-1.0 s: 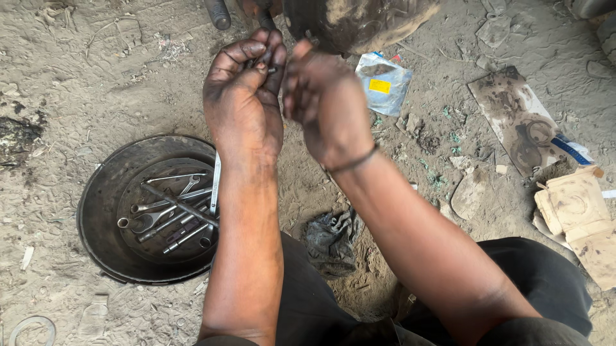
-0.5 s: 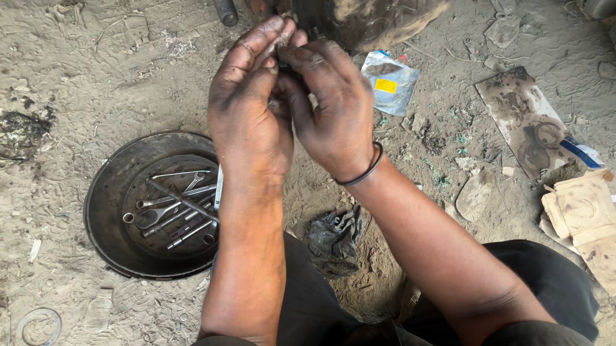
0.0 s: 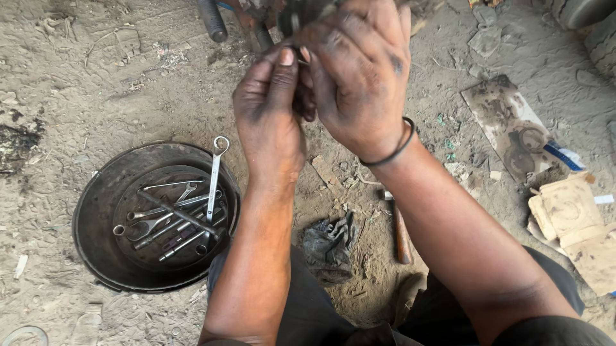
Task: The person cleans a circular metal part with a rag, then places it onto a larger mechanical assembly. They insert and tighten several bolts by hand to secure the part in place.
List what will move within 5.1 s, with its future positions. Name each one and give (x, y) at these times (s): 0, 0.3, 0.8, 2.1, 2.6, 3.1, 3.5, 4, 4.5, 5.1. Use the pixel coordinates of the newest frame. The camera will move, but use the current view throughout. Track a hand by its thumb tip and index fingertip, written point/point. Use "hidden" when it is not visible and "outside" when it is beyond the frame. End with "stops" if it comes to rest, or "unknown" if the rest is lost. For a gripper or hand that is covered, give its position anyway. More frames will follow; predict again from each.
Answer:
dark threaded bolt: (301, 58) (297, 28) hidden hidden hidden hidden hidden (302, 7) (302, 10) (285, 1)
handful of small greasy bolts: hidden hidden hidden hidden hidden hidden hidden hidden (312, 68) (314, 100)
left hand: (286, 59)/(302, 54) (296, 51)/(304, 46) (284, 53)/(301, 65) (278, 62)/(311, 79) (281, 65)/(312, 75) (284, 64)/(317, 79) (285, 64)/(318, 87) (295, 65)/(322, 95) (297, 65)/(325, 92) (283, 64)/(334, 82)
right hand: (310, 48)/(306, 37) (308, 56)/(310, 32) (299, 25)/outside (299, 32)/(305, 1) (299, 34)/outside (296, 33)/outside (297, 33)/(304, 6) (293, 28)/(315, 11) (286, 29)/(317, 9) (286, 21)/outside

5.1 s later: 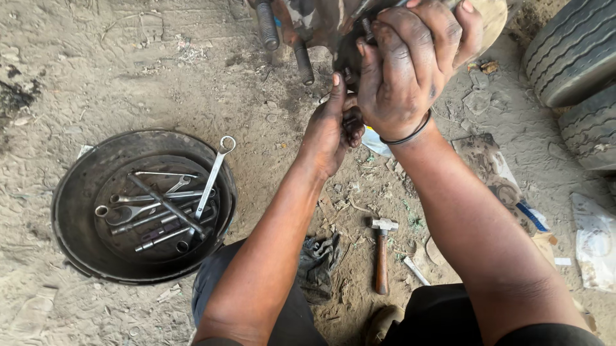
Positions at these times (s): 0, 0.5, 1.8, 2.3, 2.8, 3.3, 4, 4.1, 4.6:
handful of small greasy bolts: (350, 117) (349, 120) (349, 123) (348, 123) (350, 121) (350, 119) (365, 73) (379, 74) hidden
left hand: (333, 79)/(370, 106) (332, 79)/(368, 102) (330, 82)/(368, 111) (333, 82)/(370, 111) (336, 81)/(370, 105) (335, 81)/(360, 108) (387, 62)/(373, 74) (399, 62)/(384, 76) (409, 75)/(399, 92)
right hand: (362, 44)/(380, 27) (356, 47)/(374, 33) (358, 49)/(379, 35) (347, 48)/(382, 36) (356, 52)/(378, 34) (351, 42)/(382, 32) (433, 102)/(390, 116) (439, 104)/(399, 118) (443, 120)/(409, 135)

